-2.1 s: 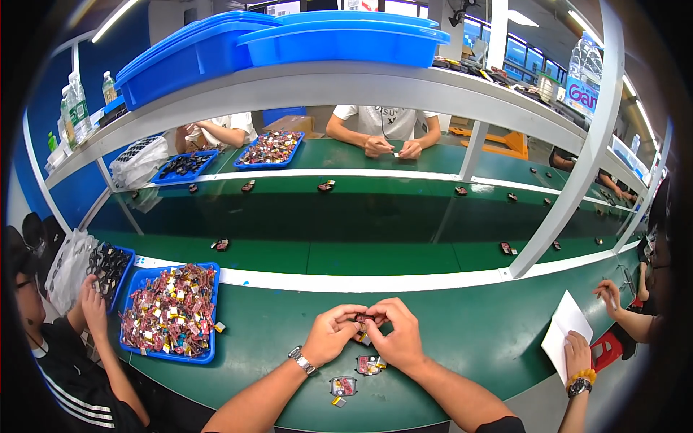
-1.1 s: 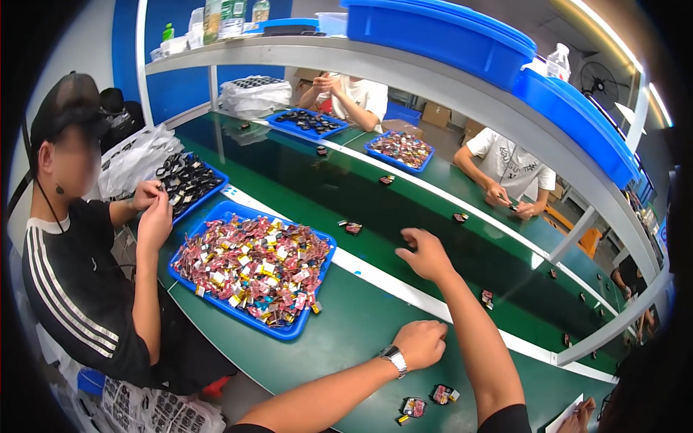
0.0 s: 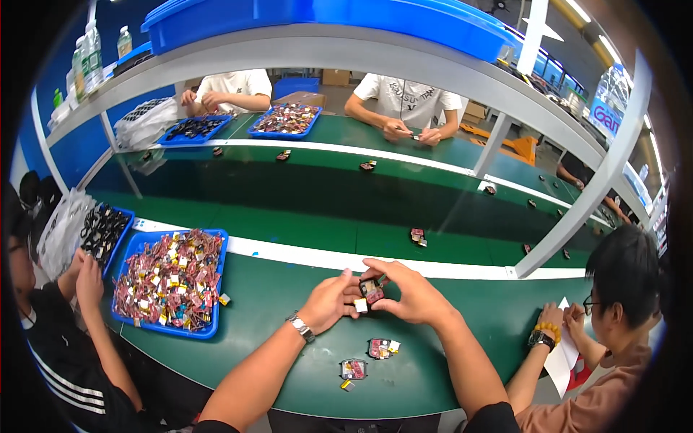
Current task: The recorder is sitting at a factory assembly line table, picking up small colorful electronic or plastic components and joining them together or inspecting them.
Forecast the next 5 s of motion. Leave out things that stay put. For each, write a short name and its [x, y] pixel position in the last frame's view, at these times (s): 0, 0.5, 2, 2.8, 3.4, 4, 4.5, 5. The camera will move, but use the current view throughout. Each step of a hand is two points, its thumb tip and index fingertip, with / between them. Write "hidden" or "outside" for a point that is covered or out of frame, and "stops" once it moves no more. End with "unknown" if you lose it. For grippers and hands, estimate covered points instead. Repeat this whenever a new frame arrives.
black watch case with red circuit board and battery: [371, 290] [375, 290] [380, 301] [378, 301] [380, 300] [379, 299] [384, 305] [377, 306]
left hand: [352, 273]/[371, 286] [358, 290]/[366, 276] [365, 317]/[373, 292] [360, 301]/[370, 293] [356, 296]/[365, 292] [354, 296]/[362, 290] [359, 300]/[361, 295] [348, 293]/[345, 291]
right hand: [379, 305]/[369, 262] [384, 300]/[384, 272] [374, 313]/[372, 306] [371, 312]/[370, 303] [367, 309]/[366, 301] [364, 310]/[362, 303] [370, 308]/[367, 300] [363, 306]/[359, 300]

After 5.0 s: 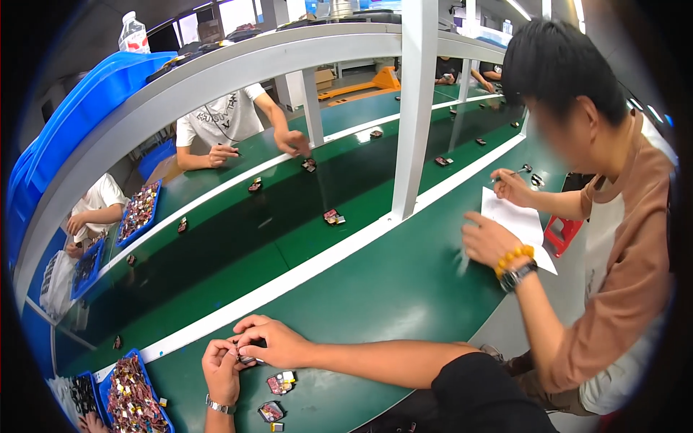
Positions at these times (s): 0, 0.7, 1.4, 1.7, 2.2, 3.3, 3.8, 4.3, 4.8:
black watch case with red circuit board and battery: [245, 352] [258, 347] [258, 348] [257, 350] [253, 351] [263, 347] [295, 338] [302, 317] [250, 234]
left hand: [231, 348]/[229, 347] [238, 353]/[237, 342] [239, 353]/[238, 342] [238, 354]/[238, 340] [233, 356]/[235, 344] [239, 349]/[238, 335] [257, 343]/[258, 332] [257, 340]/[252, 326] [240, 336]/[241, 333]
right hand: [244, 354]/[241, 349] [250, 353]/[245, 347] [250, 357]/[243, 350] [250, 359]/[242, 351] [250, 362]/[238, 354] [252, 346]/[248, 342] [262, 346]/[259, 343] [264, 332]/[260, 327] [215, 252]/[218, 245]

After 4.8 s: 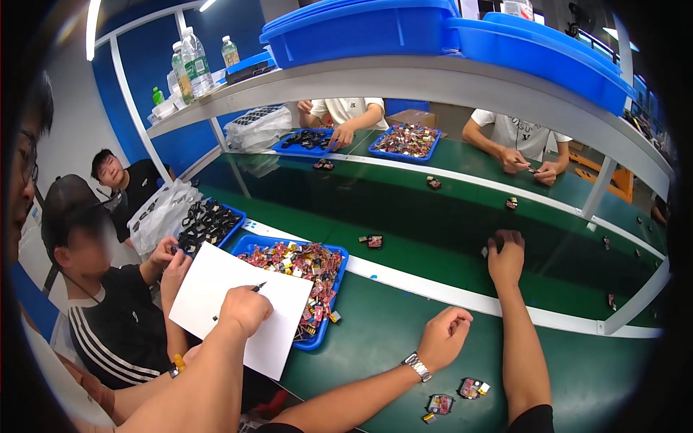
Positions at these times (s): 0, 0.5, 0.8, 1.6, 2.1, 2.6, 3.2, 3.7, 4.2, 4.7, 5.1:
black watch case with red circuit board and battery: [498, 242] [526, 266] stops
black watch case with red circuit board and battery: [374, 241] [376, 242] [396, 251] [476, 349] [488, 344] [509, 337] [513, 338] [514, 337] [515, 338] [522, 339] [524, 339]
left hand: [466, 323]/[468, 321] [475, 332]/[474, 320] [478, 341]/[478, 330] [473, 333]/[479, 334] [477, 332]/[487, 322] [471, 339]/[482, 325] [471, 343]/[482, 328] [468, 334]/[478, 326] stops
right hand: [491, 240]/[496, 237] [374, 254]/[394, 244] [401, 257]/[410, 248] [476, 361]/[480, 339] [483, 346]/[488, 333] [482, 352]/[485, 341] [480, 350]/[480, 344] [474, 347]/[477, 339] [473, 347]/[474, 336] [479, 349]/[481, 339] [481, 348]/[482, 338]

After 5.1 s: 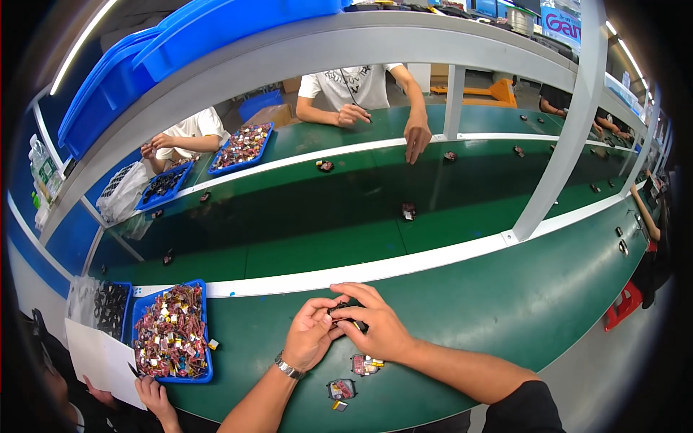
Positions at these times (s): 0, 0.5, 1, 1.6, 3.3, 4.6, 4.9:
black watch case with red circuit board and battery: [342, 314] [318, 318] [319, 320] [312, 321] [391, 259] stops
black watch case with red circuit board and battery: [365, 365] [365, 365] [365, 365] [365, 365] [324, 320] [329, 326] [329, 326]
left hand: [327, 316]/[332, 303] [333, 310]/[339, 297] [338, 308]/[344, 295] [328, 303]/[332, 290] [318, 307]/[330, 303] [327, 331]/[338, 305] [325, 328]/[338, 307]
right hand: [343, 325]/[336, 315] [347, 313]/[342, 307] [349, 313]/[345, 306] [336, 316]/[331, 300] [338, 320]/[330, 302] [339, 330]/[336, 326] [336, 336]/[333, 329]

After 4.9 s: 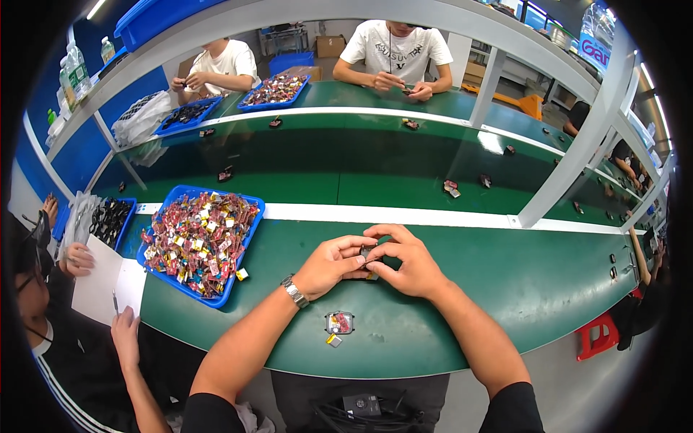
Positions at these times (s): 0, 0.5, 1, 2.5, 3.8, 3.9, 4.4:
black watch case with red circuit board and battery: [368, 257] [366, 253] [365, 252] [360, 250] [365, 255] [363, 257] [387, 232]
left hand: [363, 259]/[375, 242] [357, 250]/[369, 239] [356, 249]/[368, 239] [352, 245]/[361, 234] [358, 250]/[366, 242] [358, 253]/[364, 243] [367, 242]/[367, 226]
right hand: [373, 267]/[371, 260] [369, 261]/[364, 252] [368, 262]/[362, 252] [370, 258]/[367, 249] [370, 255]/[366, 241] [364, 254]/[364, 242] [387, 227]/[388, 220]

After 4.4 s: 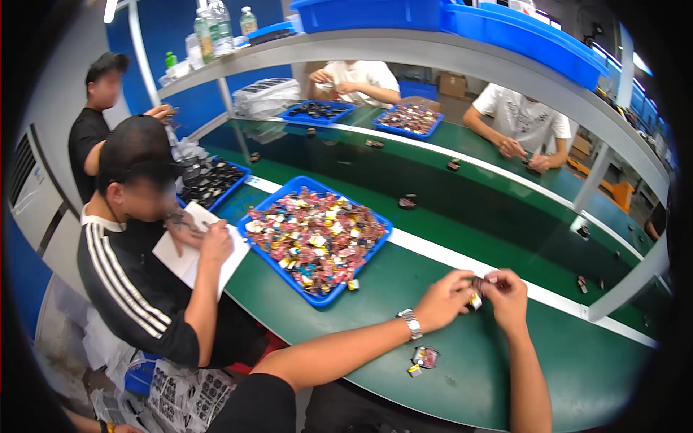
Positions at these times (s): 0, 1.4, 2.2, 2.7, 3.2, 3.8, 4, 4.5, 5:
black watch case with red circuit board and battery: [479, 287] [525, 259] stops
black watch case with red circuit board and battery: [407, 201] [456, 249] [472, 307] [470, 300] [472, 298] [468, 302] [469, 302] [483, 299] [486, 303]
left hand: [465, 290]/[468, 276] [440, 258]/[447, 263] [463, 300]/[467, 297] [460, 301]/[470, 289] [453, 302]/[463, 292] [461, 306]/[473, 296] [464, 307]/[476, 298] [458, 311]/[470, 294] [455, 307]/[466, 296]
right hand: [484, 282]/[487, 276] [455, 268]/[464, 235] [474, 302]/[480, 290] [487, 308]/[478, 292] [466, 316]/[466, 304] [467, 319]/[468, 311] [467, 323]/[468, 313] [464, 312]/[465, 306] [462, 317]/[462, 310]

